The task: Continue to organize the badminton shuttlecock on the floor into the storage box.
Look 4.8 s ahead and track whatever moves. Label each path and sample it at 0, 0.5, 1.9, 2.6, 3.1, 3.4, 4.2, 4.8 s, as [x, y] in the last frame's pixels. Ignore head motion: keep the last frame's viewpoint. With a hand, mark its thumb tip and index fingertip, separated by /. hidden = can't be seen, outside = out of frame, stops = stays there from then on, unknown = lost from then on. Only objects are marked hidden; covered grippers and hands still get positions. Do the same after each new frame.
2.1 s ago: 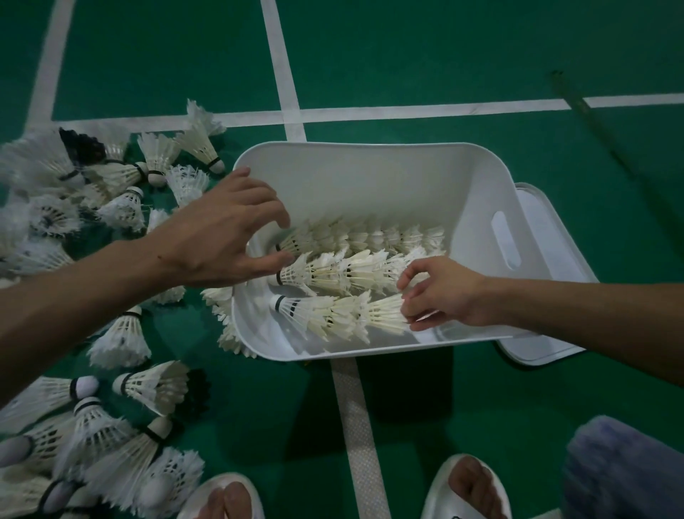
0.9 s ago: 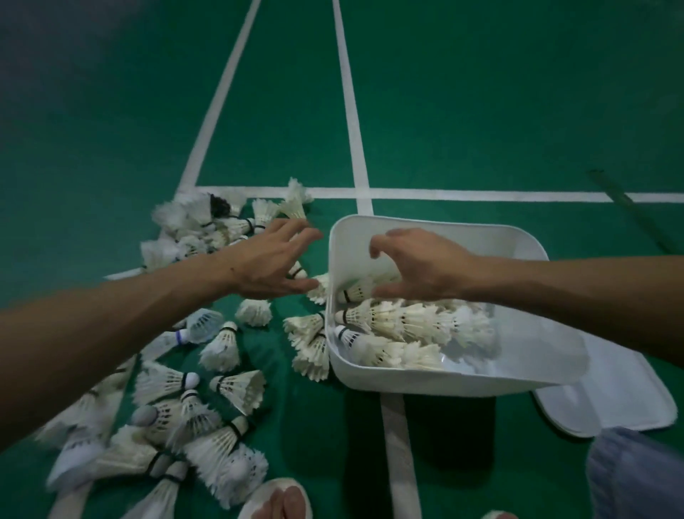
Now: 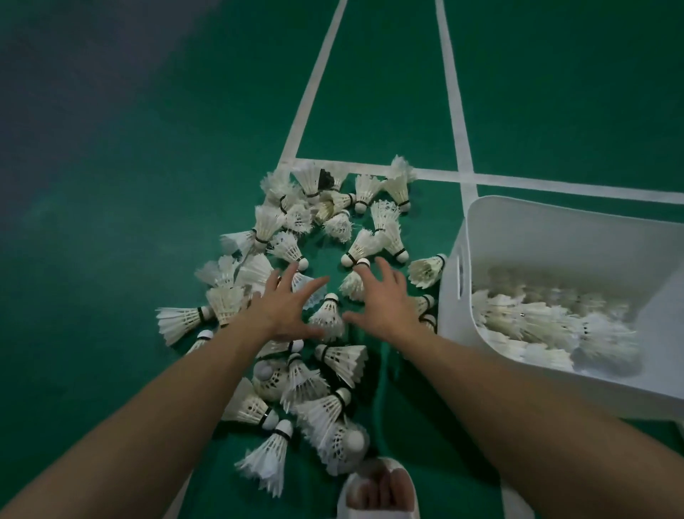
white feather shuttlecock: [354, 282] [354, 283] [641, 255] [628, 364] [573, 364] [564, 366] [616, 363] [616, 363]
white feather shuttlecock: [327, 318] [320, 311] [561, 268] [557, 308] [545, 306] [553, 311] [589, 314] [633, 364]
bluish-white shuttlecock: [310, 289] hidden [551, 237] [557, 284] [546, 283] [554, 287] [567, 285] [559, 308]
left hand: [329, 335]/[326, 277] [314, 296]/[319, 286] [552, 245]/[576, 241] [559, 288]/[574, 287] [550, 285]/[563, 283] [559, 286]/[569, 281] [593, 299]/[572, 281] [555, 323]/[564, 296]
right hand: [344, 312]/[356, 262] [370, 295]/[357, 273] [645, 249]/[648, 256] [631, 355]/[643, 363] [597, 370]/[593, 364] [584, 375]/[577, 367] [598, 319]/[610, 317] [646, 352]/[664, 364]

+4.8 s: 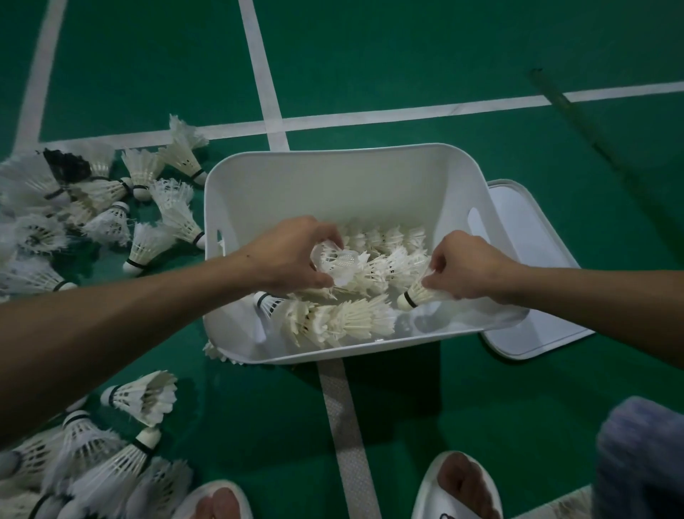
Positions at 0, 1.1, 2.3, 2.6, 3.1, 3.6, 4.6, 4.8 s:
white feather shuttlecock: [420, 293] [396, 310] [387, 312] stops
bluish-white shuttlecock: [338, 264] [363, 263] [434, 288] [430, 296] [423, 302] [416, 303] [404, 304] [404, 303]
left hand: [338, 281]/[346, 247] [361, 270]/[366, 237] [370, 334]/[419, 299] [371, 328]/[415, 293] [364, 308]/[398, 268] [293, 337]/[328, 292] [319, 307]/[325, 287] [312, 303]/[322, 289]
right hand: [429, 278]/[442, 285] [420, 296]/[418, 301] [450, 273]/[427, 254] [441, 290]/[423, 273] [440, 296]/[418, 282] [435, 298]/[414, 281] [415, 303]/[414, 286] [414, 302]/[412, 287]

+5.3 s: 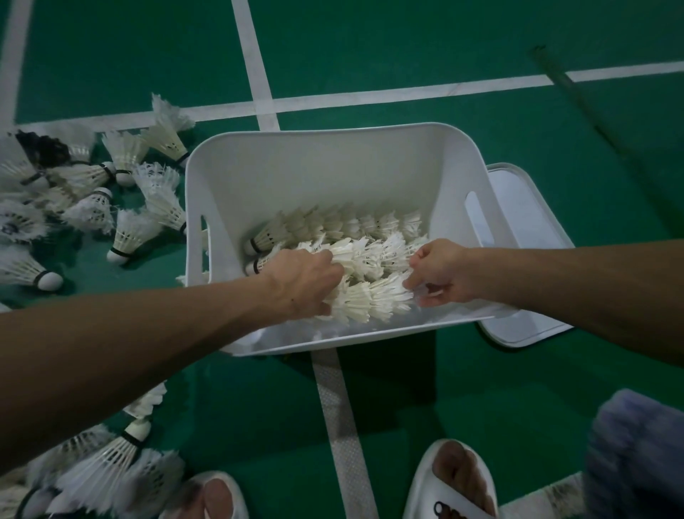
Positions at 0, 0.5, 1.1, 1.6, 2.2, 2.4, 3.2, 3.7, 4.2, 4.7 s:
cream feather shuttlecock: [147, 400] [147, 400] [147, 400] [147, 400] [147, 400] [130, 382] [174, 354] [176, 355] [143, 343] [69, 269]
bunch of white shuttlecocks: [105, 465] [105, 465] [105, 465] [105, 465] [105, 465] [105, 465] [161, 419] [180, 417] [144, 398] [48, 373]
left hand: [335, 305]/[335, 264] [332, 307]/[328, 269] [330, 315]/[324, 273] [223, 265]/[216, 193] [89, 450]/[90, 350] [86, 442]/[102, 373] [118, 437]/[142, 373] [168, 472]/[173, 394] [111, 424]/[130, 398] [10, 411]/outside
right hand: [407, 291]/[410, 274] [410, 286]/[411, 271] [420, 281]/[422, 268] [241, 222]/[239, 156] [88, 396]/[87, 341] [128, 399]/[124, 362] [178, 369]/[168, 354] [172, 342]/[167, 344] [160, 340]/[131, 317] [82, 282]/[18, 227]

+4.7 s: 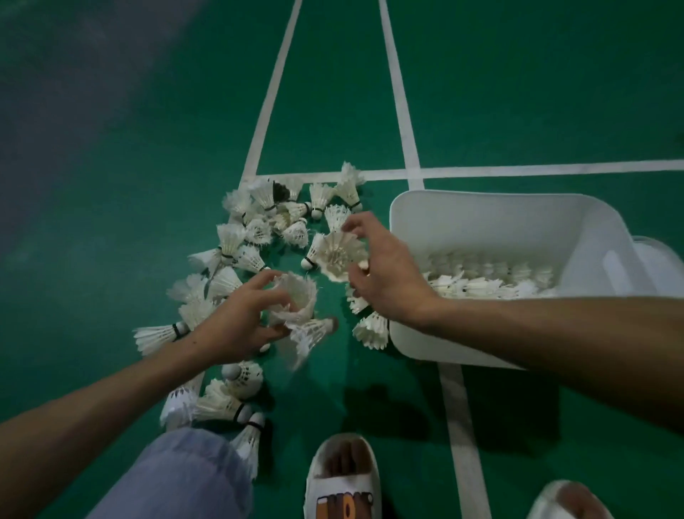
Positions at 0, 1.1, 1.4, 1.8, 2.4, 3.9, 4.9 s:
cream feather shuttlecock: [340, 255] [468, 174] [497, 165] [541, 225] [569, 299] hidden hidden
bunch of white shuttlecocks: [299, 317] [432, 226] [445, 216] [462, 241] [456, 258] [411, 200] [435, 214]
left hand: [288, 330]/[296, 317] [447, 220]/[442, 222] [447, 211]/[445, 211] [466, 234]/[461, 239] [462, 254]/[456, 258] [410, 193]/[404, 198] [442, 210]/[436, 214]
right hand: [352, 262]/[339, 227] [453, 206]/[463, 171] [483, 185]/[488, 163] [545, 224]/[543, 233] [583, 274]/[585, 273] [410, 242]/[416, 238] [457, 256]/[455, 216]

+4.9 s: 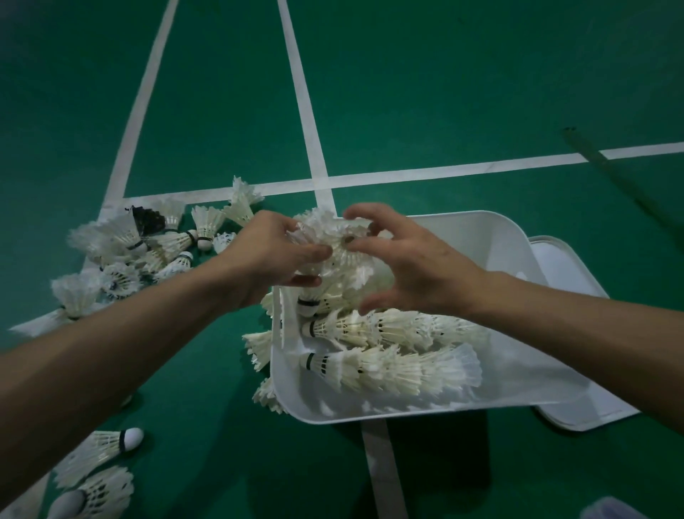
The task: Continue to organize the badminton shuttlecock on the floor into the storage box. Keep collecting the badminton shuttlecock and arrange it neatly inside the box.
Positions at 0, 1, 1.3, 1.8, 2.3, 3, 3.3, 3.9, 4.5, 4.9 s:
bunch of white shuttlecocks: [329, 251] [295, 258] [289, 260] [290, 261] [303, 261] [341, 279] [327, 304] [331, 305] [329, 305] [338, 303]
left hand: [332, 252]/[327, 254] [299, 266]/[294, 261] [296, 263]/[286, 251] [295, 266]/[285, 253] [307, 271]/[296, 252] [348, 294]/[351, 265] [335, 296]/[341, 247] [338, 293]/[332, 275] [338, 292]/[331, 275] [348, 290]/[339, 275]
right hand: [358, 305]/[353, 252] [326, 293]/[331, 299] [304, 305]/[325, 288] [320, 289]/[324, 291] [321, 293]/[331, 286] [360, 279]/[359, 264] [379, 265]/[387, 257] [353, 285]/[357, 280] [353, 283]/[359, 290] [365, 293]/[357, 272]

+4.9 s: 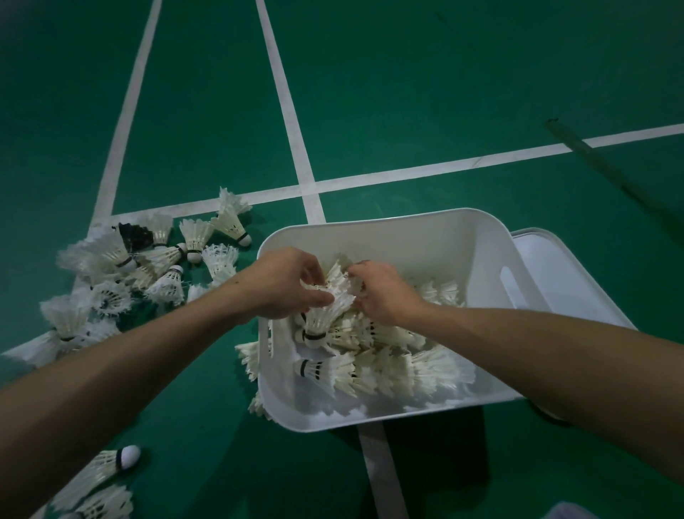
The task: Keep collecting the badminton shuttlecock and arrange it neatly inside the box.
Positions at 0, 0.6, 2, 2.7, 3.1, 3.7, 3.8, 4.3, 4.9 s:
bunch of white shuttlecocks: [326, 308] [363, 289] [350, 284] [332, 286] stops
left hand: [335, 294]/[326, 280] [366, 271]/[358, 258] [364, 303]/[358, 257] [332, 282]/[339, 232] [159, 303]/[142, 239] [174, 304]/[159, 258] [178, 305]/[169, 260] [171, 288]/[163, 248] [167, 274]/[163, 259]
right hand: [354, 296]/[346, 276] [376, 281]/[376, 264] [354, 298]/[353, 272] [363, 300]/[357, 252] [167, 309]/[165, 233] [190, 303]/[196, 246] [189, 303]/[189, 248] [189, 308]/[193, 257] [189, 306]/[191, 287]

